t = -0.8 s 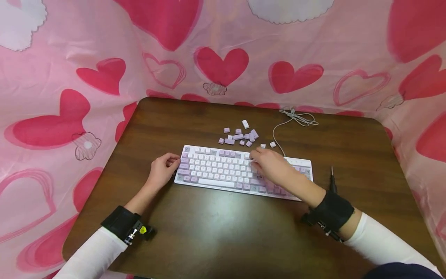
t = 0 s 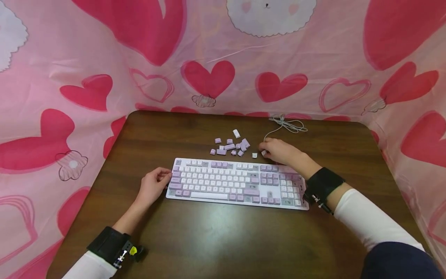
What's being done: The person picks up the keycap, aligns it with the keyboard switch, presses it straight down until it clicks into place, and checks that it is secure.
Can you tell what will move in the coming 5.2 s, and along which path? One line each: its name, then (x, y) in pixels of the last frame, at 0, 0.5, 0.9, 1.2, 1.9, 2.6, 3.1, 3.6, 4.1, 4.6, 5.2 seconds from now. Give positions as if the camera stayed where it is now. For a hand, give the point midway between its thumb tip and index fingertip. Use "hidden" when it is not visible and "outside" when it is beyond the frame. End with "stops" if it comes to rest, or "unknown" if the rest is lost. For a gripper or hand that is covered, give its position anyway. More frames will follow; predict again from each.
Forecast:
small white square keycap: (264, 153) (269, 154) (281, 163) (289, 170) (297, 180) (296, 183) (295, 183) (295, 183) (294, 182) hidden hidden
right hand: (262, 155) (269, 155) (281, 166) (289, 173) (296, 183) (298, 186) (297, 187) (296, 187) (296, 187) stops

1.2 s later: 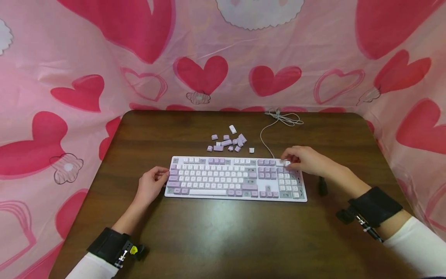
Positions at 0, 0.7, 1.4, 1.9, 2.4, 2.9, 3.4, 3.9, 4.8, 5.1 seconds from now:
small white square keycap: (286, 164) (295, 173) (294, 176) (293, 176) (292, 176) (292, 175) hidden hidden hidden hidden
right hand: (286, 166) (294, 176) (296, 178) (295, 180) (294, 180) (293, 180) (291, 179) stops

